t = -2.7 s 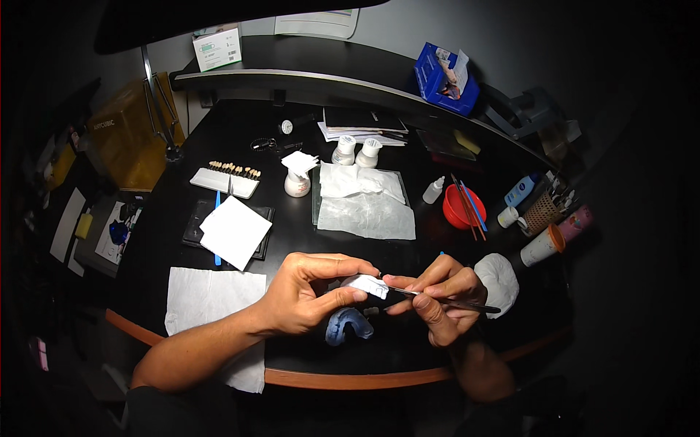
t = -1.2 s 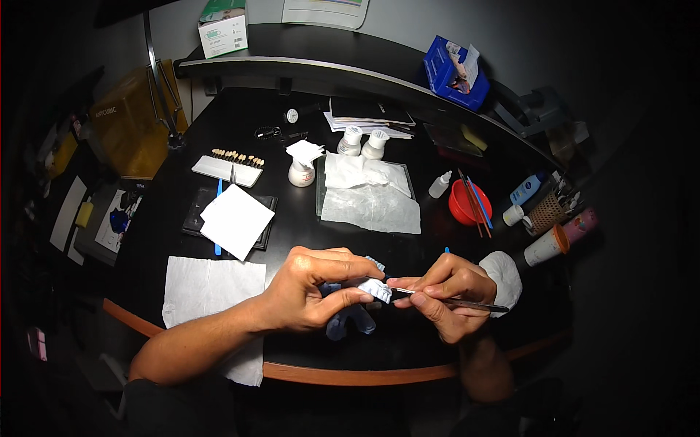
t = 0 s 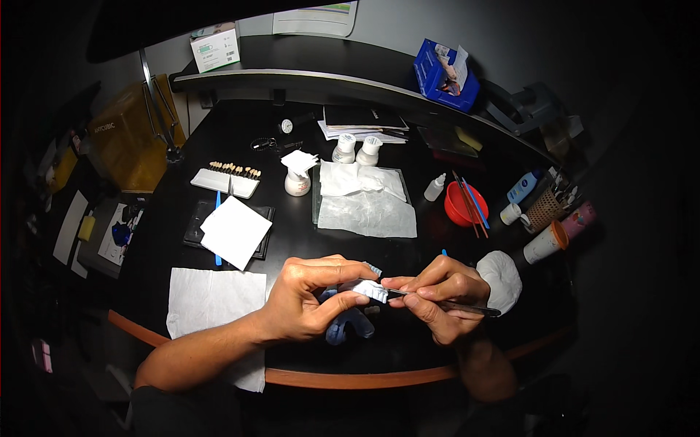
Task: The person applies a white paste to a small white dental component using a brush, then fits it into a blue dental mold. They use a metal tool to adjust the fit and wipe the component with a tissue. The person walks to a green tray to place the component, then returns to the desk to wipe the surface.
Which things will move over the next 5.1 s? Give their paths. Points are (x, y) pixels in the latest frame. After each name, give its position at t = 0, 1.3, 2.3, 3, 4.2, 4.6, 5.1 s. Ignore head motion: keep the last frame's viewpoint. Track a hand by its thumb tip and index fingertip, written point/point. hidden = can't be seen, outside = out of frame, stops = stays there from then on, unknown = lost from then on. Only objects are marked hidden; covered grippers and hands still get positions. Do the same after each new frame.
white partial dental cast: (369, 291) (347, 267) (346, 271) (342, 262) (342, 262) (345, 271) (346, 268)
metal scalpel: (446, 304) (429, 279) (415, 295) (432, 282) (428, 287) (433, 288) (435, 285)
blue toothbrush: (378, 272) (378, 272) (379, 287) (397, 269) (392, 278) (392, 285) (388, 281)
left hand: (365, 297)/(373, 278) (339, 277)/(350, 260) (341, 279)/(349, 262) (343, 272)/(346, 253) (347, 272)/(347, 251) (353, 284)/(352, 263) (355, 280)/(354, 261)
right hand: (406, 294)/(421, 292) (400, 263)/(403, 263) (404, 293)/(406, 294) (417, 276)/(423, 280) (406, 281)/(420, 286) (416, 287)/(426, 290) (407, 280)/(425, 288)

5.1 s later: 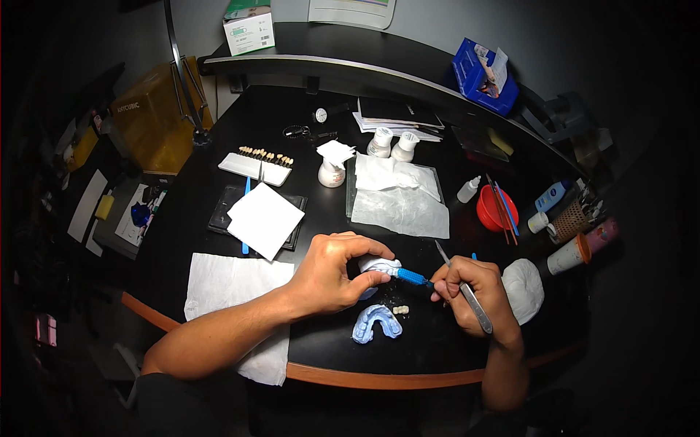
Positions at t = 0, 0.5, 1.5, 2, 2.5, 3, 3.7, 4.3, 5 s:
white partial dental cast: (380, 265) (378, 260) (386, 266) (385, 269) (373, 235) (362, 241) (360, 251) (344, 270) (361, 288)
metal scalpel: (466, 290) (470, 290) (448, 295) (446, 298) (452, 291) (443, 293) (429, 313) (439, 305) (448, 300)
blue toothbrush: (428, 284) (430, 278) (412, 280) stops
blue partial dental cast: (366, 293) (366, 293) (366, 293) (366, 293) (366, 293) (366, 293) (366, 293) (354, 291) (381, 305)
left hand: (388, 278)/(388, 258) (384, 272)/(386, 251) (388, 278)/(395, 256) (387, 286)/(393, 259) (376, 243)/(383, 233) (360, 250)/(373, 246) (360, 261)/(363, 256) (339, 296)/(349, 276) (366, 314)/(372, 299)
right hand: (439, 282)/(456, 292) (448, 283)/(458, 288) (435, 293)/(445, 292) (414, 290)/(430, 290) (423, 280)/(436, 282) (418, 289)/(427, 287) (412, 312)/(418, 308) (414, 302)/(427, 303) (404, 308)/(428, 304)

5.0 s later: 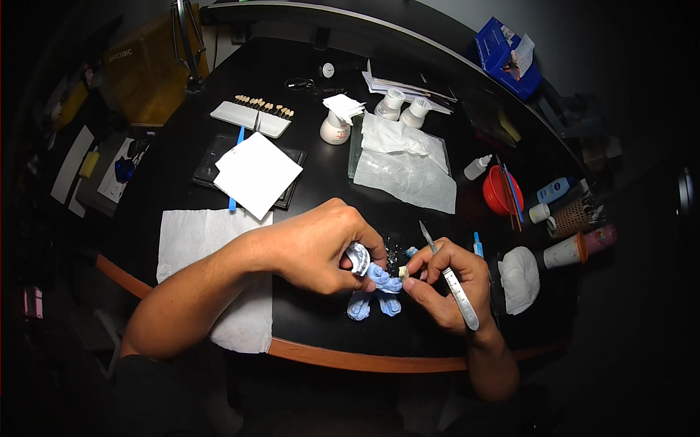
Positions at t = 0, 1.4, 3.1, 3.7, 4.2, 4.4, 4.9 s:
white partial dental cast: (359, 258) hidden (345, 258) (342, 225) (350, 231) (349, 234) (354, 222)
metal scalpel: (452, 280) (456, 280) (456, 270) (478, 250) (460, 288) (475, 289) (498, 260)
blue toothbrush: (412, 252) (412, 252) (412, 252) (412, 252) (437, 274) (451, 267) (477, 250)
blue partial dental cast: (383, 280) (409, 244) (409, 258) (462, 236) stops
small ivory dental bridge: (404, 271) (412, 255) (407, 252) (462, 236) stops
left hand: (362, 287)/(370, 271) (388, 264)/(381, 264) (389, 274)/(404, 245) (371, 238)/(385, 198) (372, 242)/(372, 227) (371, 245)/(370, 230) (368, 234)/(355, 229)
right hand: (404, 284)/(431, 282) (409, 266)/(432, 276) (401, 279)/(430, 268) (457, 249)/(476, 245) (441, 286)/(456, 274) (453, 278)/(470, 278) (476, 248)/(496, 255)

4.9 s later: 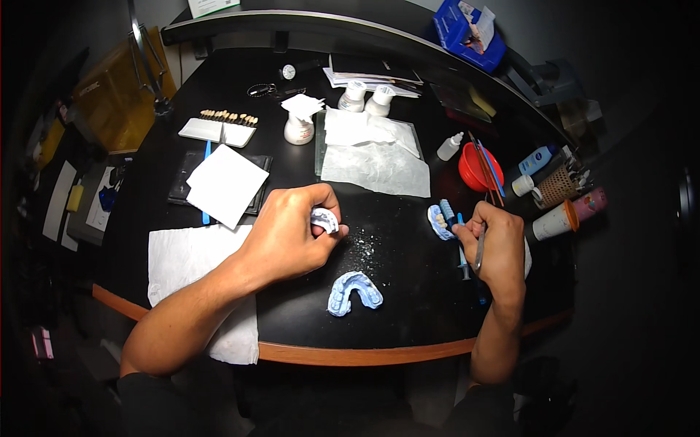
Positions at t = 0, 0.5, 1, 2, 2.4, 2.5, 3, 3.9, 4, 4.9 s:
white partial dental cast: (325, 220) (333, 211) (345, 212) (362, 215) (364, 225) (363, 224) (366, 225) (366, 240) (368, 238) (372, 229)
metal scalpel: (481, 239) (390, 290) (405, 274) (445, 250) (441, 249) (442, 250) (441, 251) (440, 261) (442, 259) (451, 251)
blue toothbrush: (456, 232) (447, 208) stops
blue full-arch dental cast: (354, 291) (351, 289) (366, 275) (390, 245) (390, 244) (390, 244) (390, 239) (397, 232) (397, 232) (398, 238)
left hand: (341, 229)/(327, 226) (333, 236)/(336, 212) (341, 207)/(359, 203) (357, 236)/(357, 207) (361, 243)/(361, 216) (360, 243)/(361, 217) (364, 247)/(363, 218) (366, 262)/(360, 231) (366, 262)/(359, 230) (361, 245)/(369, 214)
right hand: (458, 229)/(479, 234) (348, 304)/(379, 289) (364, 283)/(381, 262) (397, 253)/(422, 244) (392, 252)/(417, 242) (391, 253)/(418, 243) (387, 254)/(419, 243) (378, 265)/(421, 260) (379, 266)/(422, 260) (394, 250)/(423, 244)

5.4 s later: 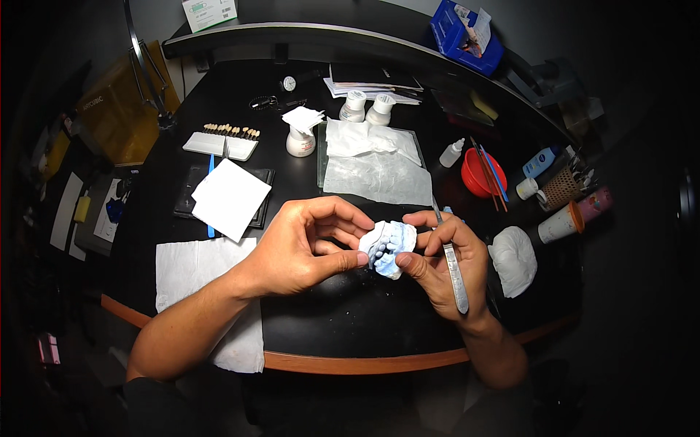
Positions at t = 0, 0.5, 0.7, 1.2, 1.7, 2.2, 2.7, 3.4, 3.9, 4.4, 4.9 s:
white partial dental cast: (374, 241) (353, 227) (355, 233) (353, 238) (358, 238) (360, 237) (361, 232) (365, 234) (364, 233) (367, 233) (361, 243)
metal scalpel: (451, 258) (472, 242) (462, 247) (445, 243) (433, 253) (430, 253) (441, 263) (445, 282) (424, 288) (434, 292) (438, 297)
blue full-arch dental cast: (397, 247) (423, 227) (411, 239) (404, 240) (402, 238) stops
left hand: (362, 260)/(369, 227) (340, 240)/(360, 201) (339, 242)/(362, 207) (343, 238)/(369, 209) (343, 243)/(366, 211) (348, 241)/(369, 206) (353, 241)/(364, 204) (361, 250)/(365, 205) (361, 246)/(371, 200) (363, 248)/(375, 201) (365, 261)/(362, 222)
right hand: (397, 258)/(423, 250) (428, 241)/(449, 230) (424, 253)/(438, 240) (416, 250)/(425, 239) (425, 251)/(422, 241) (421, 254)/(417, 241) (447, 260)/(425, 213) (413, 270)/(421, 246) (396, 273)/(402, 260) (399, 273)/(407, 266) (403, 275)/(412, 269)

